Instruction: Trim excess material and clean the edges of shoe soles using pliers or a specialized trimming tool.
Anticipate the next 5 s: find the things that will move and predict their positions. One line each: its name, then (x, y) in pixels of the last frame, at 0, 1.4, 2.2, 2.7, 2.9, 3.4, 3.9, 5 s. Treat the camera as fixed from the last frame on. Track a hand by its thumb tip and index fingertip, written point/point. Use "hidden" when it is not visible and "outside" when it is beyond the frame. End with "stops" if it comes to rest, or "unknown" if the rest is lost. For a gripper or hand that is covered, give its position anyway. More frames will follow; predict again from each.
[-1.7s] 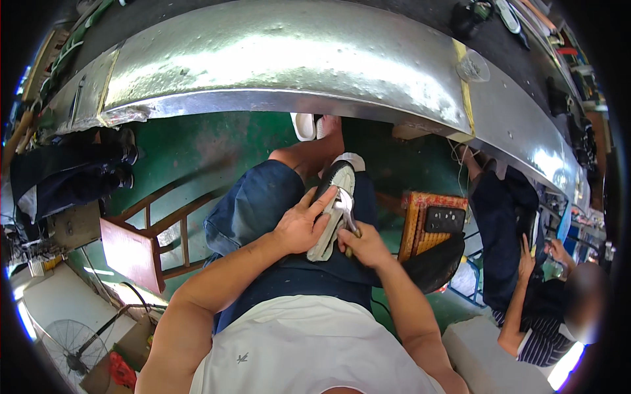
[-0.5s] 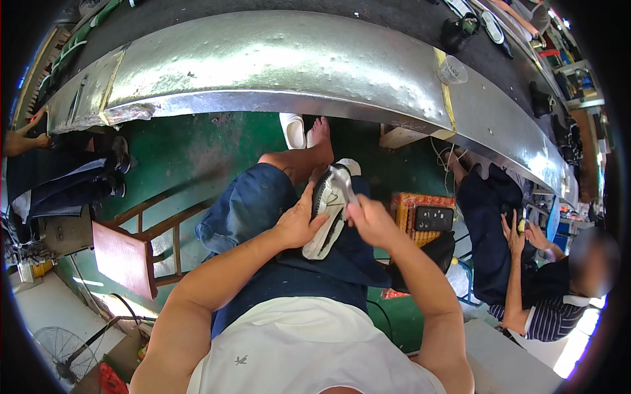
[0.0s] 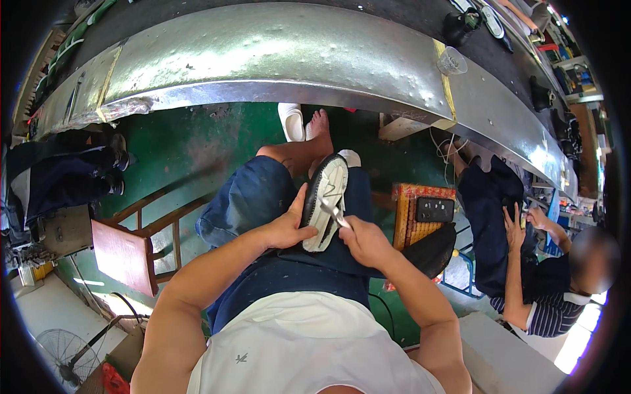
metal lasting pliers: (337, 216) (335, 230) (327, 227) (335, 237) (333, 213) (357, 208) (335, 197) (372, 188)
black ankle boot with white underside: (324, 202) (316, 213) (309, 212) (313, 206) (316, 206) (314, 203) (314, 205) (323, 198)
left hand: (317, 233)/(302, 183) (317, 242)/(294, 204) (290, 208)/(301, 203) (293, 204)/(290, 192) (304, 210)/(294, 191) (314, 219)/(318, 192) (315, 223)/(323, 199) (314, 236)/(294, 183)
right hand: (340, 230)/(345, 230) (356, 246)/(352, 222) (344, 248)/(351, 239) (350, 258)/(349, 240) (348, 229)/(349, 204) (359, 233)/(358, 231) (340, 212)/(349, 216) (369, 192)/(352, 199)

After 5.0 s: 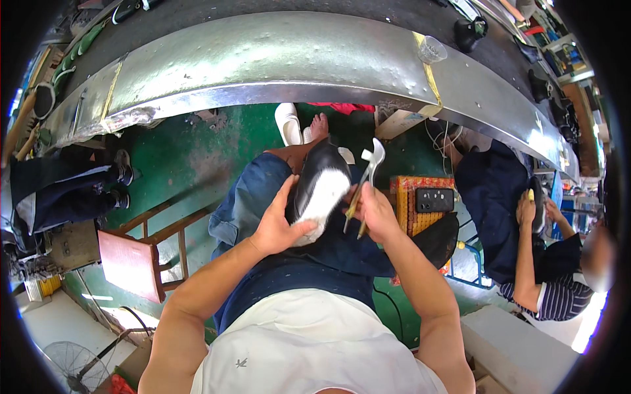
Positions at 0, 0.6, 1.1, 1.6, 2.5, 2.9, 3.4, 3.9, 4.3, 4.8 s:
metal lasting pliers: (368, 177) (319, 200) (378, 61) (382, 62) (368, 67) (371, 57) (388, 76) (398, 177) (350, 203) (348, 228)
black ankle boot with white underside: (319, 189) (285, 217) (207, 36) outside outside stops
black ankle boot with white underside: hidden hidden outside outside outside outside (292, 33) (281, 122) (275, 152) (301, 197)
left hand: (313, 227)/(291, 177) (305, 238)/(304, 208) (185, 44)/(188, 29) (234, 6)/(212, 4) outside outside (205, 33)/(203, 50) (219, 123)/(225, 130) (222, 149)/(226, 160) (285, 178)/(273, 180)
right hand: (365, 181)/(349, 190) (309, 228)/(310, 213) (381, 75)/(395, 60) (389, 76)/(400, 60) (384, 77)/(392, 60) (382, 73)/(392, 54) (382, 89)/(362, 96) (381, 207)/(380, 195) (357, 234)/(356, 206) (356, 244)/(364, 240)

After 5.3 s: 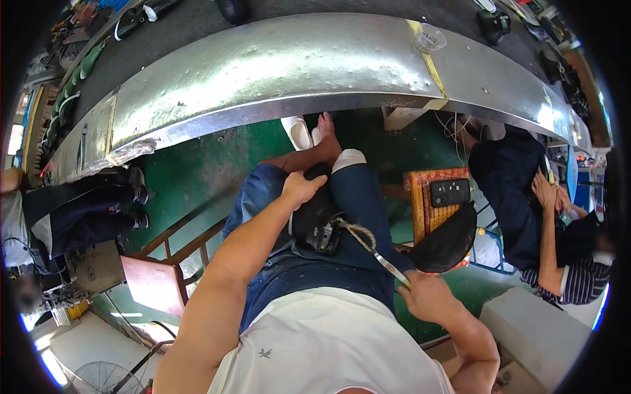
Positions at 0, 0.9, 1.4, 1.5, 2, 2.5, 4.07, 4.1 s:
metal lasting pliers: (391, 268) (383, 228) (344, 191) (342, 197) (361, 227) (339, 207) (345, 228) (345, 228)
black ankle boot with white underside: (315, 214) (304, 201) (303, 207) (300, 207) (314, 216) (308, 217) (329, 210) (327, 210)
left hand: (326, 178)/(306, 173) (334, 245)/(352, 226) (296, 195)/(262, 144) (300, 182)/(288, 143) (329, 208)/(320, 167) (309, 194)/(308, 170) (328, 237)/(309, 198) (329, 238)/(310, 198)
right hand: (400, 287)/(408, 279) (380, 185)/(345, 210) (329, 232)/(328, 202) (325, 240)/(330, 206) (368, 255)/(362, 244) (341, 229)/(344, 223) (370, 237)/(361, 214) (371, 235)/(360, 212)

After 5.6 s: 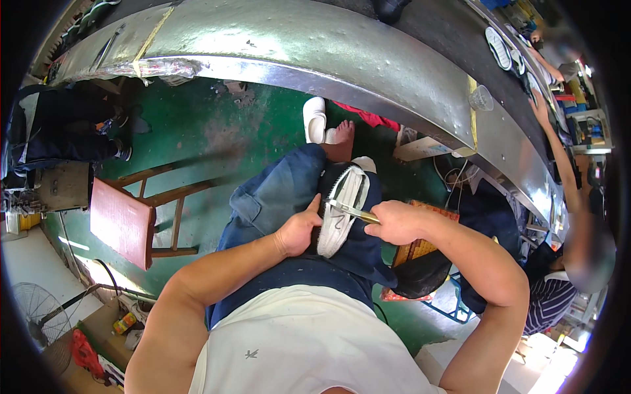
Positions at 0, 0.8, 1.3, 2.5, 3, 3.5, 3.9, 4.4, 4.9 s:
metal lasting pliers: (353, 212) (349, 228) (355, 198) (342, 209) (386, 220) (377, 235) (367, 227) (372, 230) (376, 224)
black ankle boot with white underside: (339, 207) (336, 201) (337, 203) (333, 208) (343, 178) (340, 206) (342, 209) (348, 214) (349, 217)
left hand: (321, 211)/(324, 196) (318, 188)/(318, 189) (323, 193)/(319, 178) (323, 220)/(304, 188) (319, 197)/(322, 157) (340, 173)/(344, 187) (329, 190)/(332, 187) (339, 195)/(340, 193) (340, 207)/(341, 197)
right hand: (368, 233)/(380, 228) (350, 247)/(355, 242) (357, 223)/(361, 221) (350, 228)/(353, 228) (387, 235)/(371, 239) (376, 260)/(375, 253) (368, 257)/(365, 253) (386, 251)/(389, 228) (390, 244)/(396, 242)

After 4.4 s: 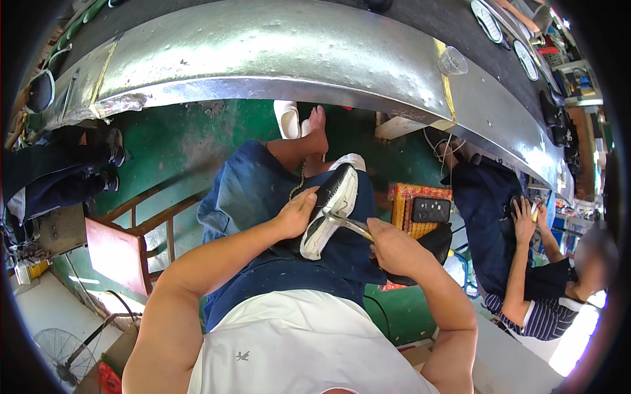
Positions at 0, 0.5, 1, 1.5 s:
metal lasting pliers: (352, 226) (356, 218) (345, 219) (356, 206)
left hand: (313, 193)/(317, 189) (315, 206)/(317, 194) (319, 224)/(309, 182) (329, 212)/(316, 173)
right hand: (370, 245)/(370, 220) (373, 238)/(380, 234) (360, 221)/(357, 211) (370, 223)/(374, 199)

